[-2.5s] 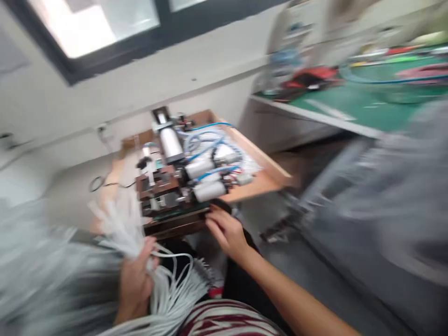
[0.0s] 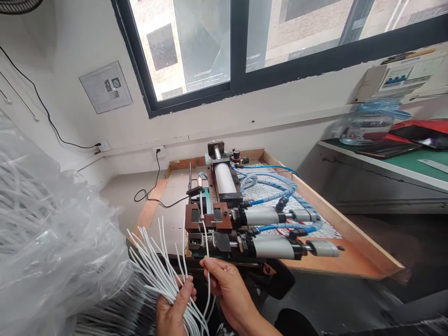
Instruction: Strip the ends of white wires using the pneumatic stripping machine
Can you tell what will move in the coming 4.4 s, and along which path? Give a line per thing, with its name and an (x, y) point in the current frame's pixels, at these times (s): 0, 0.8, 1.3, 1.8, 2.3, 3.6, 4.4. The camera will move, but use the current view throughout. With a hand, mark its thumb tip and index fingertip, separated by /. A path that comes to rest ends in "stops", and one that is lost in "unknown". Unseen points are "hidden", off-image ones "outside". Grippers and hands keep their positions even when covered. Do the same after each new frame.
bundle of white wires: (169, 285) (180, 289) (171, 283) (172, 278) (175, 276) (169, 281) (182, 293)
small bunch of stripped white wires: (208, 263) (219, 262) (221, 260) (210, 276) (224, 263) (220, 264) (214, 326)
left hand: (190, 280)/(189, 280) (204, 291)/(202, 292) (190, 278)/(190, 279) (188, 273)/(186, 268) (187, 270)/(191, 266) (187, 275)/(188, 275) (205, 301)/(204, 297)
right hand: (205, 257)/(200, 268) (203, 258)/(199, 268) (206, 252)/(200, 259) (194, 278)/(193, 288) (207, 256)/(206, 266) (206, 251)/(202, 257) outside

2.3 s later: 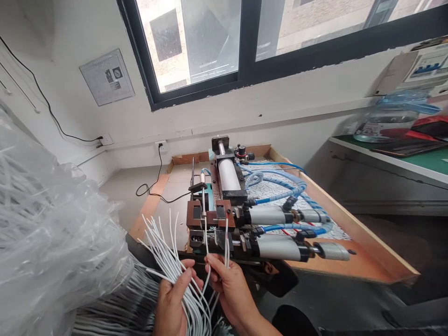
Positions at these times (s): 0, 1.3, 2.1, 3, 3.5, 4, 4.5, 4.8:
bundle of white wires: (175, 273) (169, 278) (182, 290) (172, 286) (178, 290) (169, 282) stops
small bunch of stripped white wires: (225, 262) (221, 263) (214, 325) (274, 312) hidden hidden hidden hidden
small bunch of stripped white wires: hidden hidden hidden hidden (199, 271) (209, 265) (210, 265) (209, 269)
left hand: (188, 268)/(191, 263) (188, 273)/(188, 272) (205, 299)/(204, 295) (184, 277)/(189, 279) (199, 290)/(199, 290) (188, 279)/(185, 276) stops
right hand: (208, 254)/(207, 264) (207, 249)/(203, 255) outside (258, 290)/(255, 302) (204, 281)/(197, 278) (208, 260)/(200, 269) (209, 261)/(202, 273) (208, 269)/(201, 281)

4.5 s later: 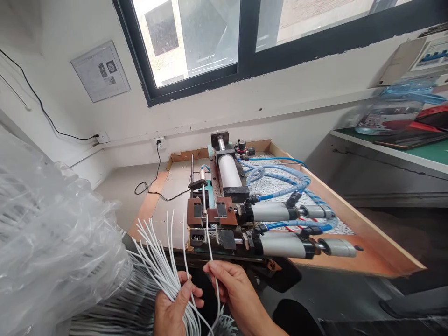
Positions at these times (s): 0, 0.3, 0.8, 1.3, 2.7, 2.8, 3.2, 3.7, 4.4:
bundle of white wires: (170, 283) (171, 283) (172, 282) (181, 287) (173, 293) (174, 293) (168, 284) (166, 281) (174, 285)
small bunch of stripped white wires: (212, 265) (210, 269) (213, 263) (216, 265) (210, 303) (210, 301) (235, 295) (233, 274) (225, 275)
left hand: (190, 279)/(187, 276) (190, 280)/(187, 278) (192, 280)/(188, 277) (202, 290)/(201, 288) (178, 279)/(180, 273) (176, 278)/(180, 269) (173, 274)/(177, 269) (177, 273)/(178, 272) (192, 280)/(195, 284)
right hand: (211, 261)/(204, 273) (210, 270)/(203, 281) (212, 262)/(206, 275) (201, 262)/(198, 270) (193, 309)/(194, 316) (193, 307)/(194, 316) (208, 291)/(206, 305) (211, 261)/(209, 277) (201, 263)/(199, 274)

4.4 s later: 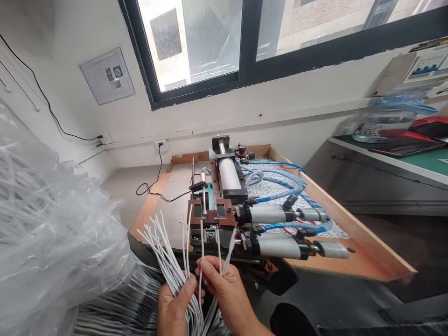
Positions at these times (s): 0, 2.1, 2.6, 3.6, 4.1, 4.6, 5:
small bunch of stripped white wires: (223, 272) (226, 269) (224, 260) (231, 279) (231, 276) (226, 280) (233, 283)
left hand: (192, 276)/(195, 280) (187, 275)/(188, 270) (194, 284)/(192, 278) (189, 278)/(189, 276) (191, 278)/(189, 277) (198, 285)/(200, 287) (194, 278)/(193, 278)
right hand: (201, 259)/(198, 270) (208, 256)/(202, 261) (210, 245)/(202, 253) (209, 269)/(206, 274) (209, 265)/(209, 274) (202, 271)/(199, 272) (212, 267)/(209, 273)

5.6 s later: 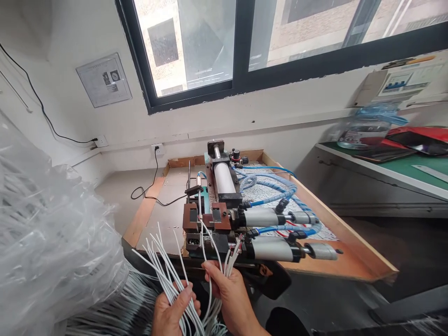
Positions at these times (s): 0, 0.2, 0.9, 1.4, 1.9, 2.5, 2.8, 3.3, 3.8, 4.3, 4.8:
bundle of white wires: (173, 288) (172, 287) (180, 298) (176, 292) (174, 292) (174, 294) (174, 294) (177, 295) (175, 286) (170, 289) (170, 288)
small bunch of stripped white wires: (225, 271) (222, 270) (262, 326) hidden hidden hidden hidden hidden hidden hidden hidden
small bunch of stripped white wires: hidden hidden hidden (208, 270) (208, 264) (220, 272) (225, 266) (214, 268) (224, 263) (222, 278) (224, 267)
left hand: (191, 284)/(189, 285) (189, 283)/(186, 283) (197, 296)/(192, 290) (192, 287)/(194, 287) (192, 288)/(189, 282) (194, 288)/(194, 286) (192, 285)/(193, 285) (195, 290)/(193, 289) (185, 283)/(191, 279) (191, 288)/(194, 290) (185, 284)/(186, 278)
right hand: (205, 261)/(205, 271) (204, 263)/(202, 271) (298, 290)/(295, 278) (207, 270)/(202, 283) (206, 255)/(203, 269) (204, 264)/(197, 272) (208, 258)/(201, 268) (200, 263)/(194, 270) (205, 254)/(200, 264) (200, 267)/(197, 278) (204, 257)/(207, 269)

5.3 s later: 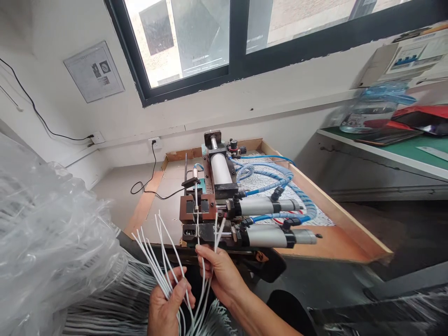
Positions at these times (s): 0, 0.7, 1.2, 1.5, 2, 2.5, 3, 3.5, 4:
bundle of white wires: (167, 283) (164, 279) (167, 285) (164, 281) (170, 279) (161, 278) (186, 282) (178, 280) (179, 279)
small bunch of stripped white wires: (215, 250) (218, 259) (213, 265) (218, 261) (209, 257) (218, 259) (209, 259) (226, 271) (226, 270)
left hand: (184, 278)/(184, 271) (174, 273)/(178, 266) (187, 281)/(188, 278) (173, 273)/(179, 265) (183, 277)/(192, 278) (171, 275)/(169, 258) (195, 293)/(205, 299) (188, 282)/(195, 282) (187, 281)/(195, 281)
right hand: (197, 245)/(201, 255) (200, 252)/(198, 261) (193, 260)/(189, 264) (201, 253)/(194, 256) (192, 253)/(187, 260) (202, 250)/(196, 255) (193, 256)/(189, 265) (203, 266)/(201, 266) (202, 268)/(203, 273)

